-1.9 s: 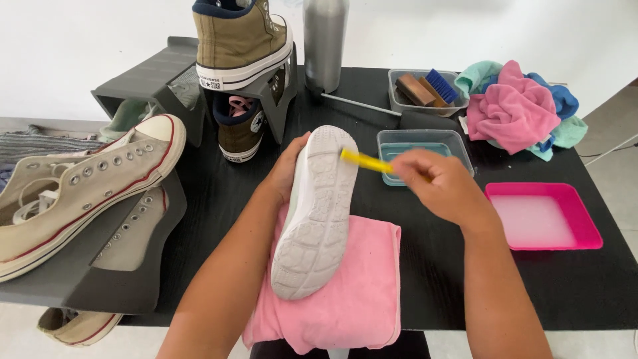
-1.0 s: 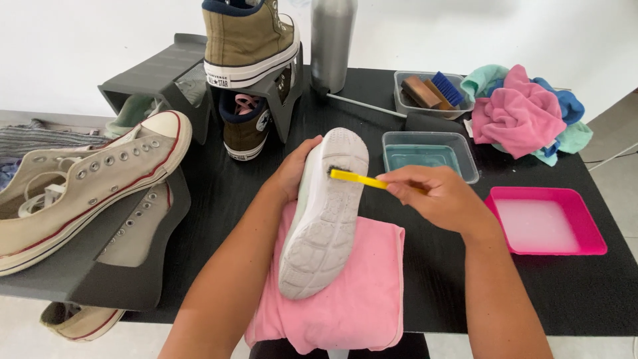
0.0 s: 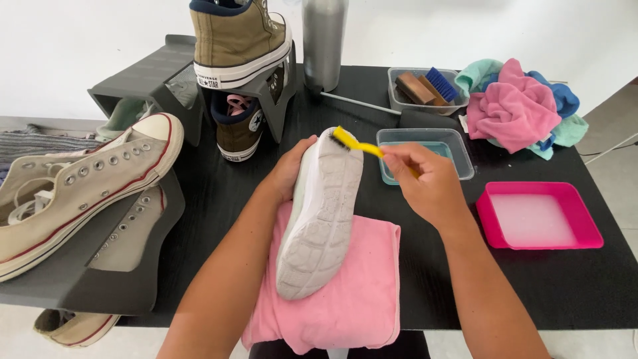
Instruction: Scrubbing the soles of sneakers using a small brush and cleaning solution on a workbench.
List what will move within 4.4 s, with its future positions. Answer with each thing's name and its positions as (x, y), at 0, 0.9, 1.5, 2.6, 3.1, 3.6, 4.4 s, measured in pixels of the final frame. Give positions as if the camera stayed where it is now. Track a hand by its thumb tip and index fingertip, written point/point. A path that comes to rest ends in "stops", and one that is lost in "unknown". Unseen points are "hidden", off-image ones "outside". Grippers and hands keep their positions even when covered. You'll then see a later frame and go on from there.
small yellow brush: (369, 149) (376, 143) (383, 141) (375, 160) (374, 178) (363, 202) (356, 202)
right hand: (388, 153)/(381, 147) (394, 147)/(387, 143) (401, 147)/(393, 141) (397, 159)/(389, 153) (391, 181)/(388, 179) (378, 203)/(373, 198) (373, 207)/(364, 204)

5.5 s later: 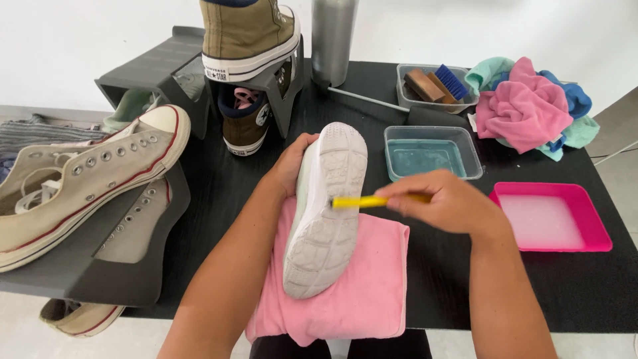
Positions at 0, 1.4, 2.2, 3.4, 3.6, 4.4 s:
pale green sneaker with white sole: (326, 210) (324, 211) (324, 184) stops
small yellow brush: (371, 201) (394, 225) (371, 182) (352, 215) (368, 208) (386, 237)
left hand: (324, 139)/(328, 147) (325, 137)/(330, 147) (282, 109)/(328, 115) (274, 117)/(329, 122) (270, 115)/(326, 119) (271, 114)/(320, 117)
right hand: (391, 206)/(377, 198) (407, 226)/(401, 223) (390, 187)/(381, 181) (373, 218)/(361, 210) (387, 210)/(376, 207) (402, 237)/(396, 234)

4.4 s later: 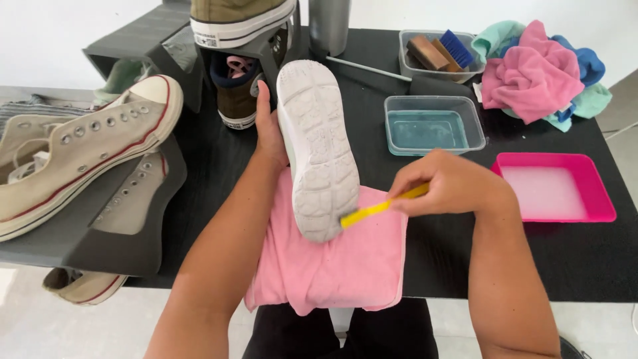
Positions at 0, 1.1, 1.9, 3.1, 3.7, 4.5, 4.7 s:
pale green sneaker with white sole: (319, 152) (315, 149) (314, 146) (341, 160) (342, 160) (352, 160) (354, 159)
small yellow brush: (382, 206) (390, 184) (365, 153) (363, 144) (392, 117) (396, 118) (400, 112)
left hand: (264, 81)/(316, 86) (263, 82)/(314, 78) (287, 79)/(313, 84) (311, 106)/(316, 100) (305, 120)/(311, 123) (329, 121)/(318, 136) (326, 124)/(311, 131)
right hand: (398, 206)/(392, 203) (404, 187)/(404, 188) (383, 150)/(377, 150) (377, 150)/(369, 144) (406, 126)/(404, 118) (409, 125)/(408, 119) (412, 121)/(412, 115)

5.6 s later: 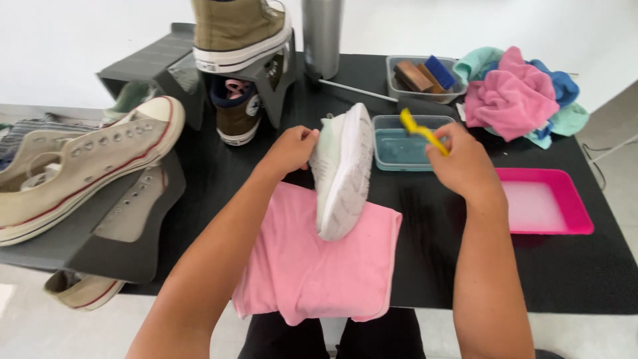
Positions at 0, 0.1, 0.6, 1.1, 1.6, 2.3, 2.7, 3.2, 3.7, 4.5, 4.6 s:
pale green sneaker with white sole: (342, 171) (342, 171) (342, 145) (336, 178) (338, 204) (431, 116) (437, 111) (417, 121) (320, 216) (310, 217) (307, 209)
small yellow brush: (424, 132) (418, 149) (407, 150) (394, 149) stops
folded pink towel: (318, 254) (318, 254) (318, 254) (318, 254) (318, 254) (319, 250) (324, 247) (336, 228) (335, 212) stops
left hand: (315, 132)/(312, 137) (314, 131)/(315, 140) (307, 93)/(315, 117) (358, 137)/(348, 148) (361, 165)/(344, 168) (346, 240)/(342, 235) (377, 240)/(377, 209) (379, 202)/(379, 176) (241, 125)/(261, 133) (326, 174)/(327, 182) (314, 161)/(323, 166)
right hand: (428, 151)/(434, 141) (428, 159)/(426, 151) (422, 158)/(430, 144) (479, 145)/(437, 112) (395, 189)/(387, 194) (516, 128)/(514, 159) (516, 121)/(517, 160) (498, 110)/(495, 116) (366, 139)/(374, 172) (395, 134)/(394, 149) (415, 129)/(422, 138)

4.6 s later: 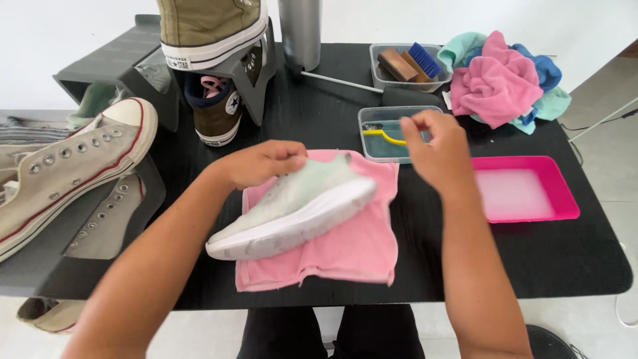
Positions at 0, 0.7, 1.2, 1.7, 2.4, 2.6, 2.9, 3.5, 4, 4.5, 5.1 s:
pale green sneaker with white sole: (295, 208) (280, 170) (286, 175) (282, 210) (296, 201) (294, 201) (315, 152) (284, 178) (288, 182) (284, 178) (277, 187)
small yellow brush: (397, 141) (395, 143) (391, 145) (395, 139) (396, 139) (397, 140) (422, 139) (407, 134) (390, 141) (395, 142) (371, 130)
left hand: (301, 159)/(309, 163) (255, 126)/(261, 140) (263, 134)/(266, 147) (259, 128)/(263, 154) (265, 183)/(284, 182) (272, 183)/(276, 171) (271, 111)/(272, 130) (275, 153)/(275, 167) (270, 153)/(266, 166) (264, 151)/(263, 166) (269, 154)/(262, 172)
right hand: (402, 122)/(409, 130) (414, 145)/(413, 142) (405, 147)/(410, 141) (410, 144)/(409, 140) (409, 146)/(405, 141) (408, 147)/(405, 142) (417, 143)/(410, 136) (421, 140)/(418, 138) (413, 147)/(407, 149) (417, 145)/(412, 151) (403, 140)/(391, 145)

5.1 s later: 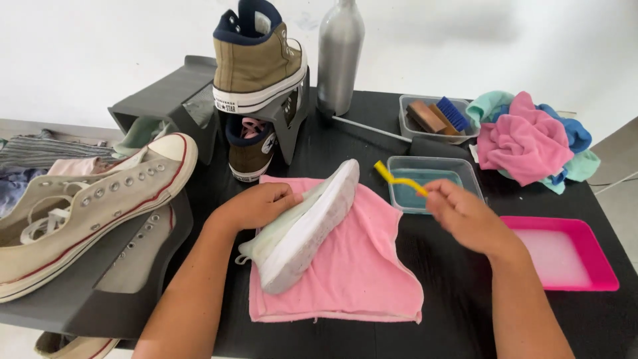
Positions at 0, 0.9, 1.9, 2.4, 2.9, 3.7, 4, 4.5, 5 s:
pale green sneaker with white sole: (302, 227) (295, 212) (298, 203) (328, 215) (328, 191) (323, 177) (325, 178) stops
small yellow brush: (405, 182) (349, 201) (350, 199) (379, 202) (391, 190) (380, 177) (373, 187) (394, 181) (396, 178)
left hand: (298, 194)/(289, 210) (287, 189)/(270, 200) (283, 255)/(256, 249) (309, 279)/(306, 209) (307, 231)/(304, 178) (306, 214)/(297, 178) (309, 213)/(299, 182) (314, 222)/(303, 182) (311, 221)/(300, 184)
right hand: (435, 193)/(421, 196) (363, 215)/(359, 213) (366, 218)/(353, 203) (396, 216)/(379, 204) (405, 201)/(396, 188) (393, 188)/(385, 178) (385, 198)/(381, 185) (403, 192)/(399, 182) (410, 191)/(403, 182)

